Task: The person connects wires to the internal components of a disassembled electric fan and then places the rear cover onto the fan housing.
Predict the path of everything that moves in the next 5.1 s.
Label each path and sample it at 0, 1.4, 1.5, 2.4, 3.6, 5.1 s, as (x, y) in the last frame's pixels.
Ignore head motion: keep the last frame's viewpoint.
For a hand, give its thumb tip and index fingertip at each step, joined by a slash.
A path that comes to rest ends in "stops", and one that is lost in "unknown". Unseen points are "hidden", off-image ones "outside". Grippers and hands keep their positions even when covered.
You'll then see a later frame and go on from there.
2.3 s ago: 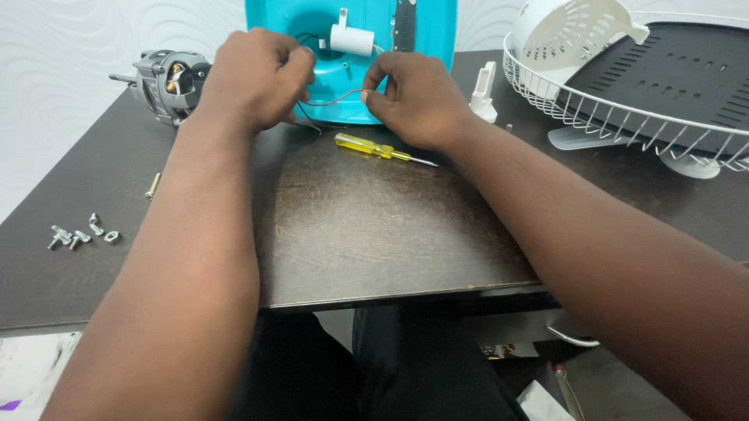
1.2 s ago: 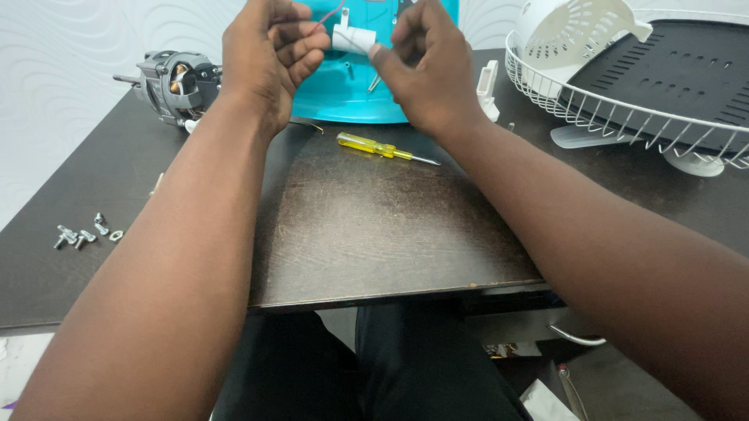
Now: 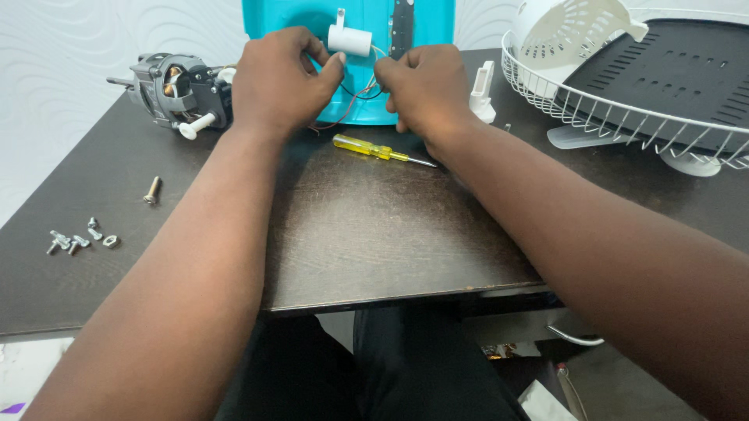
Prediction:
thin black wire: (362, 97) (361, 89) (358, 88) (370, 79) hidden (374, 102)
left hand: (338, 61)/(321, 65) (371, 47)/(377, 57) (369, 51)/(374, 56) (372, 56)/(361, 46) (385, 72)/(371, 46) (372, 76)/(374, 67)
right hand: (379, 69)/(389, 92) (384, 45)/(373, 38) (384, 47)/(372, 34) (382, 44)/(387, 51) (392, 52)/(392, 72) (386, 65)/(386, 85)

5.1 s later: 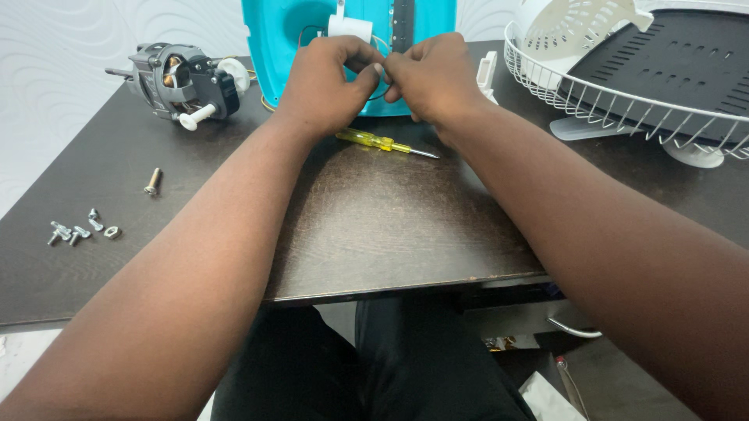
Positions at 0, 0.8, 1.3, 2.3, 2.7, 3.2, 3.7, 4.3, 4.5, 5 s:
thin black wire: (376, 97) (376, 98) (377, 99) (389, 84) (389, 88) (388, 88) hidden hidden hidden hidden
left hand: (374, 70)/(376, 61) (377, 72)/(378, 52) (381, 73)/(381, 49) (384, 82)/(390, 54) (382, 85)/(386, 51) (385, 84)/(389, 50) (385, 84)/(389, 56) stops
right hand: (388, 59)/(388, 79) (391, 61)/(395, 78) (388, 58)/(393, 75) (388, 56)/(397, 75) (396, 66)/(403, 78) (400, 58)/(404, 62) stops

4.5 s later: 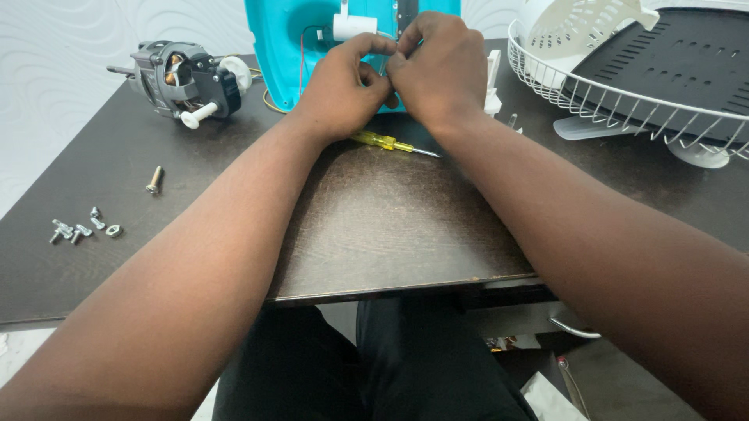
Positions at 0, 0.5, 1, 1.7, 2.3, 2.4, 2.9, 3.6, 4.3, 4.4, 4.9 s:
thin black wire: hidden hidden hidden hidden (371, 92) (370, 92) (376, 90) (387, 75) (385, 88) (379, 92) (374, 93)
left hand: (385, 82)/(394, 48) (390, 81)/(393, 53) (389, 79)/(391, 57) (396, 78)/(392, 56) (357, 46)/(356, 43) (353, 46)/(351, 45) (367, 67)/(356, 65) (377, 80)/(362, 79) (375, 63)/(359, 63) (372, 49)/(357, 54) (367, 50)/(358, 69)
right hand: (398, 56)/(404, 54) (400, 54)/(403, 55) (397, 53)/(398, 59) (411, 33)/(401, 57) (415, 34)/(409, 54) (416, 34)/(409, 53) (410, 34)/(410, 51) (408, 37)/(408, 48) (403, 38)/(403, 45) (396, 41)/(398, 36) (386, 47)/(400, 32)

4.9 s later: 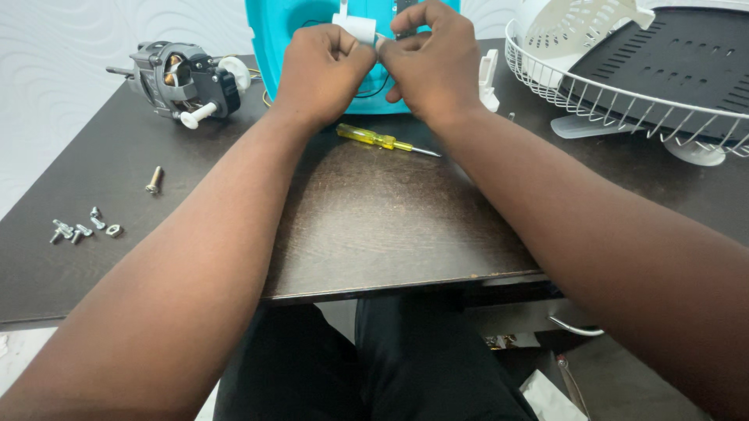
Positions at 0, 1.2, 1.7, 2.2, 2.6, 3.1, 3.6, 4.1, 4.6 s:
left hand: (366, 51)/(357, 69) (372, 49)/(367, 65) (355, 38)/(358, 59) (368, 53)/(353, 44) (367, 55)/(357, 38) (365, 47)/(362, 49) (353, 43)/(353, 56) (371, 54)/(353, 32) (377, 42)/(358, 34)
right hand: (385, 48)/(398, 32) (385, 38)/(390, 11) (373, 55)/(381, 20) (377, 50)/(392, 11) (378, 47)/(379, 24) (380, 45)/(382, 26) (372, 42)/(377, 35) (376, 36)/(382, 31) (383, 31)/(388, 28)

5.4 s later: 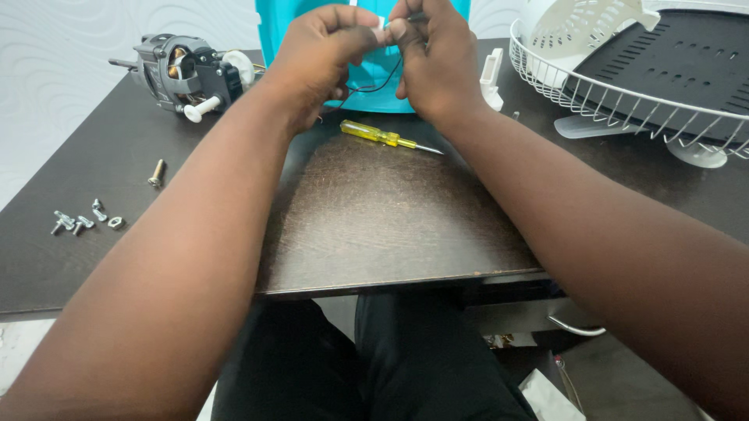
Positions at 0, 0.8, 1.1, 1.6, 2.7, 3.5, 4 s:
left hand: (379, 38)/(369, 36) (381, 25)/(374, 31) (367, 35)/(379, 43) (369, 22)/(357, 16) (385, 39)/(374, 42) (389, 35)/(369, 40) (374, 43)/(356, 48)
right hand: (394, 24)/(398, 18) (391, 27)/(395, 22) (389, 30)/(392, 24) (392, 22)/(398, 17) (392, 21)/(399, 15) (391, 21)/(397, 16) (403, 9)/(407, 2)

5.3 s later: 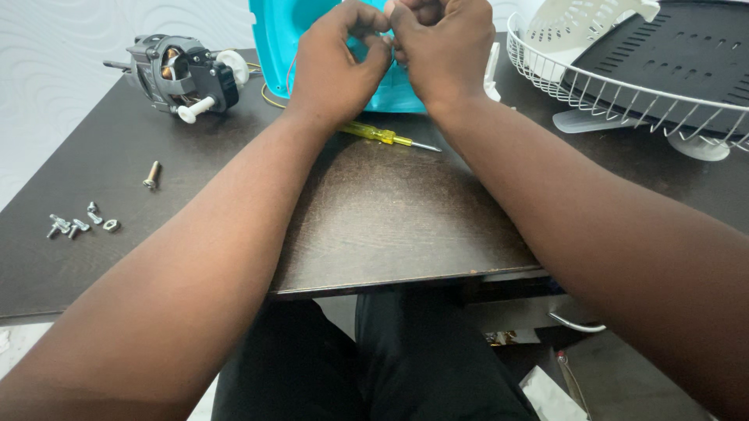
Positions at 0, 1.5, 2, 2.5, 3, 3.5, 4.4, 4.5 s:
white cylindrical capacitor with white leads: hidden (349, 20) (367, 17) (361, 23) (355, 24) (363, 18) stops
left hand: (381, 43)/(381, 26) (362, 22)/(356, 9) (363, 28)/(358, 36) (335, 5)/(337, 24) (365, 22)/(357, 8) (355, 18)/(357, 37) outside outside
right hand: (395, 6)/(399, 12) (377, 21)/(383, 32) (374, 35)/(377, 34) (381, 23)/(384, 31) (381, 20)/(388, 21) (373, 33)/(382, 26) (413, 2)/(417, 7) (420, 2)/(425, 5)

